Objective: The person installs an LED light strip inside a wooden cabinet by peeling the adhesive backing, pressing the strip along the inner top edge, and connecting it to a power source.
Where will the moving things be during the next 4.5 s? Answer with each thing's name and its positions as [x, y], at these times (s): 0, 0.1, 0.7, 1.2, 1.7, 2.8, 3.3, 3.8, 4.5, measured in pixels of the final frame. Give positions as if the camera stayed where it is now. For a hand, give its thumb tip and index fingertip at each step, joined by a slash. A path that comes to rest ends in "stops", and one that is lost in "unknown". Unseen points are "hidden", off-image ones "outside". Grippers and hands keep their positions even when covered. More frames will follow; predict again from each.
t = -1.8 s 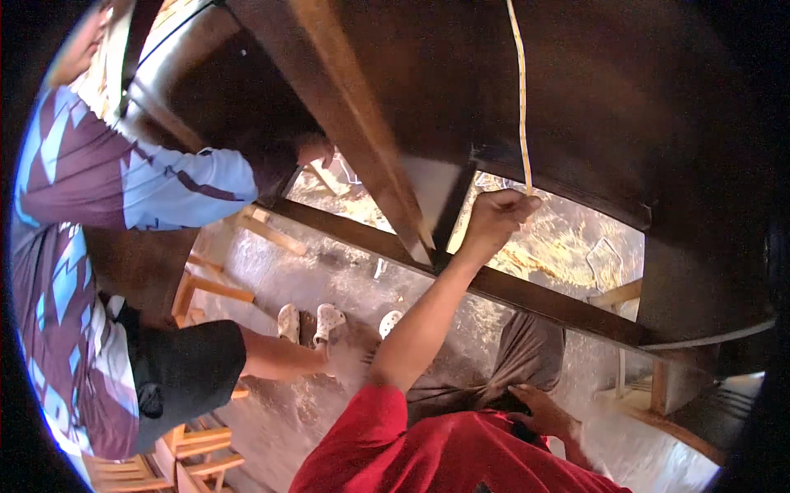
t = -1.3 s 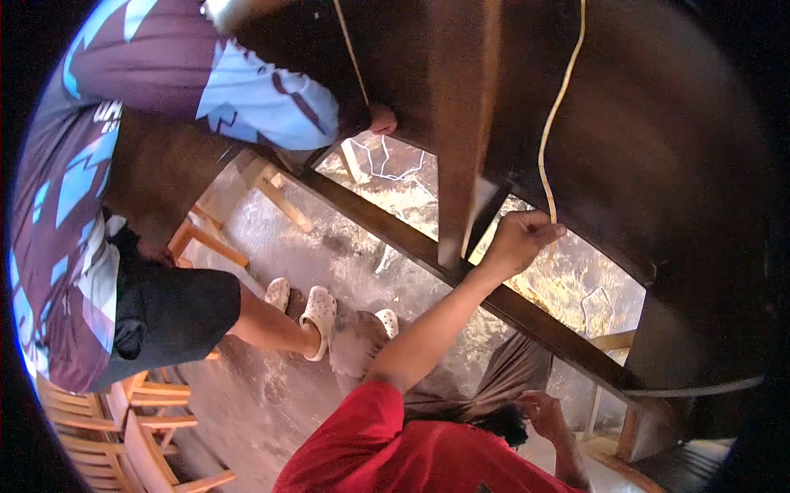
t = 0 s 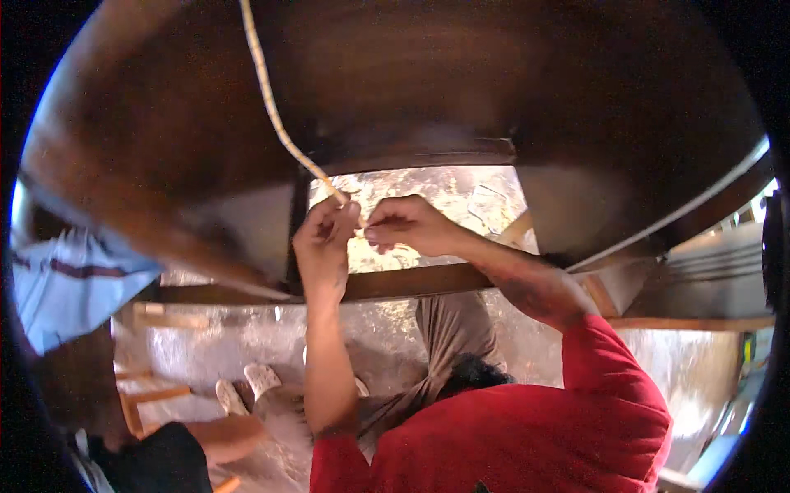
yellow and white LED strip: [274, 118] [290, 95] [283, 96] [296, 128] [300, 109] [285, 126] [283, 119] [289, 124] [289, 120]
left hand: [350, 205]/[352, 206] [367, 212]/[366, 211] [365, 210]/[362, 210] [375, 207]/[377, 211] [394, 207]/[389, 198] [377, 210]/[382, 216] [374, 210]/[380, 217] [368, 216]/[379, 220] [374, 214]/[382, 216]
right hand: [370, 236]/[371, 236] [375, 230]/[377, 230] [380, 232]/[372, 228] [396, 216]/[386, 218] [403, 208]/[394, 206] [393, 225]/[388, 222] [391, 229]/[385, 222] stops

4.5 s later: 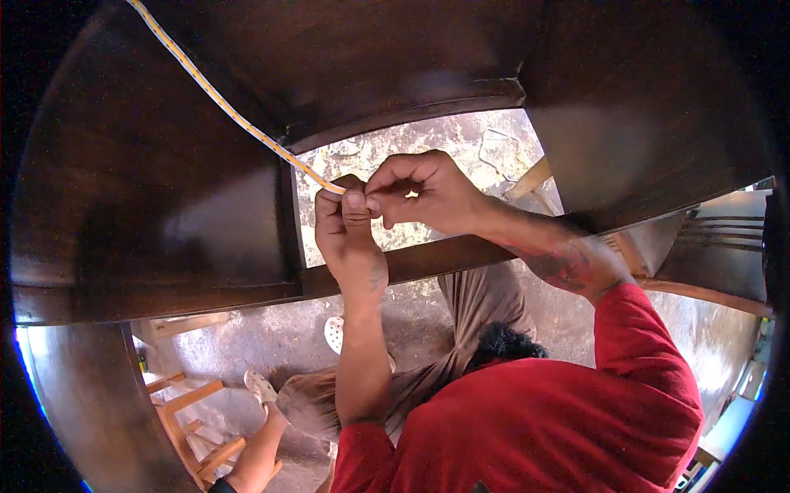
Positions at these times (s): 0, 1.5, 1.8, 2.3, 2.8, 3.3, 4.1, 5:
yellow and white LED strip: [226, 107] [234, 100] [245, 103] [217, 109] [255, 87] [234, 109] [256, 97] [219, 118]
left hand: [348, 190]/[360, 189] [347, 192]/[360, 194] [350, 197]/[360, 196] [358, 196]/[356, 193] [359, 185]/[366, 185] [347, 192]/[352, 198] [369, 194]/[372, 196] [360, 200]/[352, 204]
right hand: [373, 207]/[368, 202] [374, 209]/[367, 205] [373, 212]/[366, 211] [377, 212]/[377, 202] [380, 208]/[387, 199] [374, 212]/[371, 205] [386, 209]/[387, 205] [376, 212]/[374, 209]

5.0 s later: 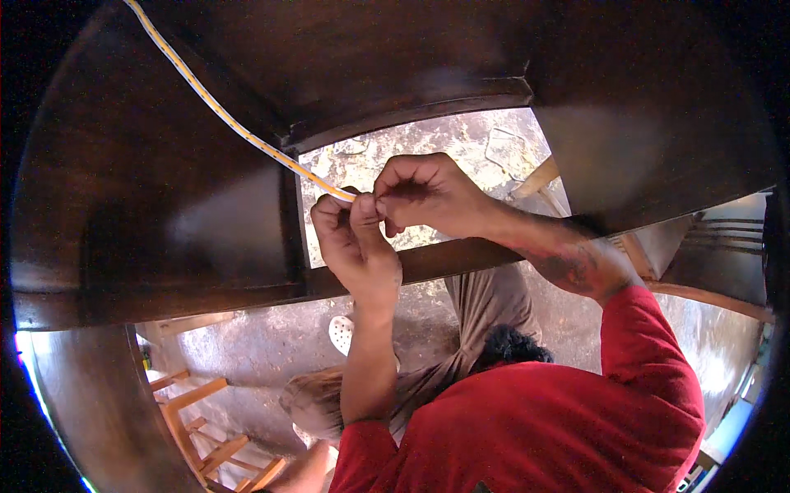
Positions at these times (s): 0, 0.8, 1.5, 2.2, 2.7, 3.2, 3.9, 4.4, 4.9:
yellow and white LED strip: [222, 113] [278, 86] [310, 70] outside outside outside [287, 34] [275, 81] [265, 97]
left hand: [364, 197]/[356, 200] [372, 190]/[369, 190] [378, 209]/[378, 195] [362, 202]/[366, 188] [376, 206]/[382, 188] [368, 220]/[373, 204] [370, 239]/[374, 212] [377, 221]/[377, 213] [386, 206]/[372, 209]
right hand: [381, 209]/[379, 206] [389, 212]/[392, 201] [393, 214]/[398, 202] [391, 190]/[389, 186] [400, 179]/[403, 182] [406, 192]/[404, 186] [406, 169]/[405, 169] [400, 165]/[403, 172] [387, 188]/[386, 196]

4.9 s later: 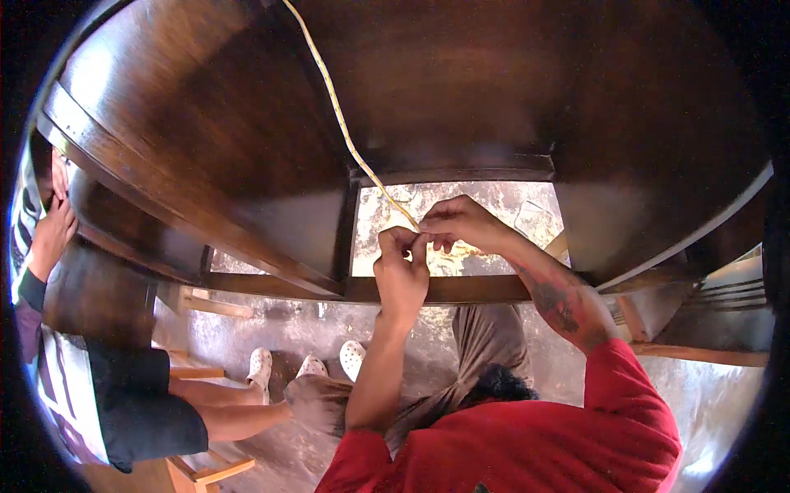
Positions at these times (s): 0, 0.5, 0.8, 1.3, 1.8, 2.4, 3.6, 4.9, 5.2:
yellow and white LED strip: [342, 123] [301, 89] [324, 87] [324, 81] [342, 76] [325, 76] [296, 75] [286, 70] [284, 69]
left hand: [422, 239]/[410, 238] [398, 228]/[395, 227] [407, 243]/[399, 224] [345, 193]/[345, 182] outside/[297, 15] outside/[260, 7] [354, 136]/[349, 138] [348, 134]/[340, 136] [345, 135]/[339, 136]
right hand: [426, 224]/[424, 232] [418, 215]/[419, 220] [418, 228]/[420, 231] [417, 205]/[418, 210] [426, 183]/[427, 194] [416, 174]/[414, 182] [367, 165]/[367, 173] [361, 176]/[358, 159] [355, 178]/[353, 162]

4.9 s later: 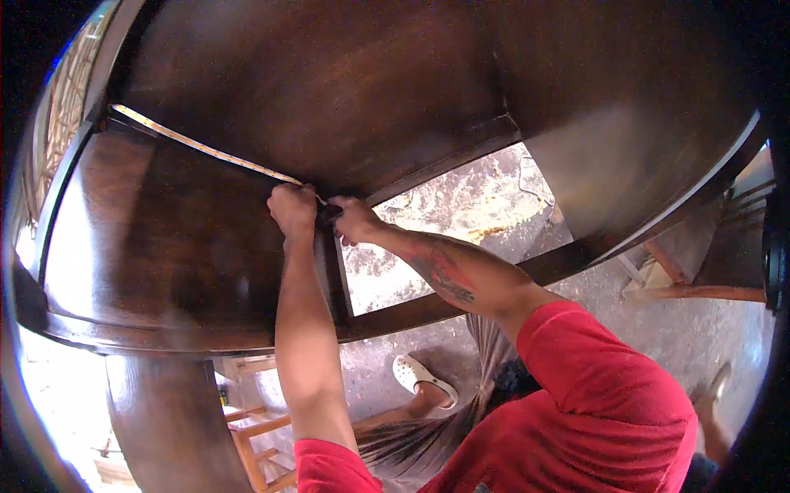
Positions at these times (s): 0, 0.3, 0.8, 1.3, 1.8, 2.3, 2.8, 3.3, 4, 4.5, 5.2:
yellow and white LED strip: [220, 155] [217, 156] [216, 161] [219, 154] [228, 137] [223, 135] [219, 144] [224, 139] [217, 143] [221, 143] [210, 158]
left hand: [306, 187]/[300, 191] [304, 191]/[299, 192] [303, 193]/[298, 197] [301, 189]/[294, 194] [289, 183]/[284, 184] [292, 183]/[287, 185] [287, 191]/[281, 190] [292, 187]/[287, 187] [286, 195]/[283, 192] [289, 191]/[285, 189] [277, 194]/[274, 193]
right hand: [339, 219]/[330, 201] [333, 224]/[327, 205] [328, 230]/[322, 213] [332, 240]/[329, 207] [339, 237]/[328, 205] [332, 242]/[322, 215] [327, 236]/[319, 202] [328, 233]/[320, 194] [329, 230]/[325, 226] [332, 228]/[332, 205] [319, 239]/[319, 200]

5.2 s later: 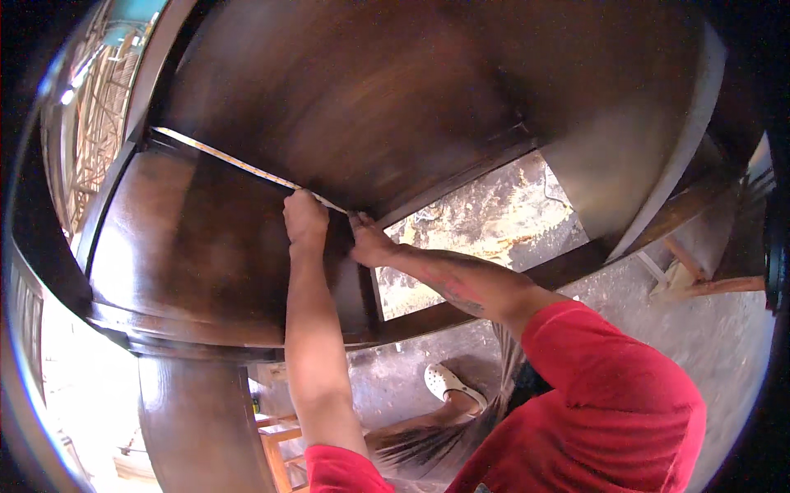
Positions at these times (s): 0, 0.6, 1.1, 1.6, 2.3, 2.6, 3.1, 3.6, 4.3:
yellow and white LED strip: [253, 170] [252, 170] [247, 171] [258, 167] [276, 93] [274, 89] hidden hidden hidden
left hand: [315, 203]/[312, 202] [211, 156]/[205, 150] [214, 230]/[200, 218] [355, 328]/[342, 311] [349, 197]/[354, 184] [340, 191]/[339, 176] [355, 176]/[355, 166] [353, 175]/[353, 167] [346, 181]/[344, 170]
right hand: [353, 246]/[354, 210] [351, 249]/[348, 209] [358, 247]/[346, 212] [299, 199]/[310, 181] [316, 149]/[316, 145] [317, 150]/[315, 149] [318, 154]/[315, 143] [361, 147]/[330, 155] [346, 167]/[331, 166]

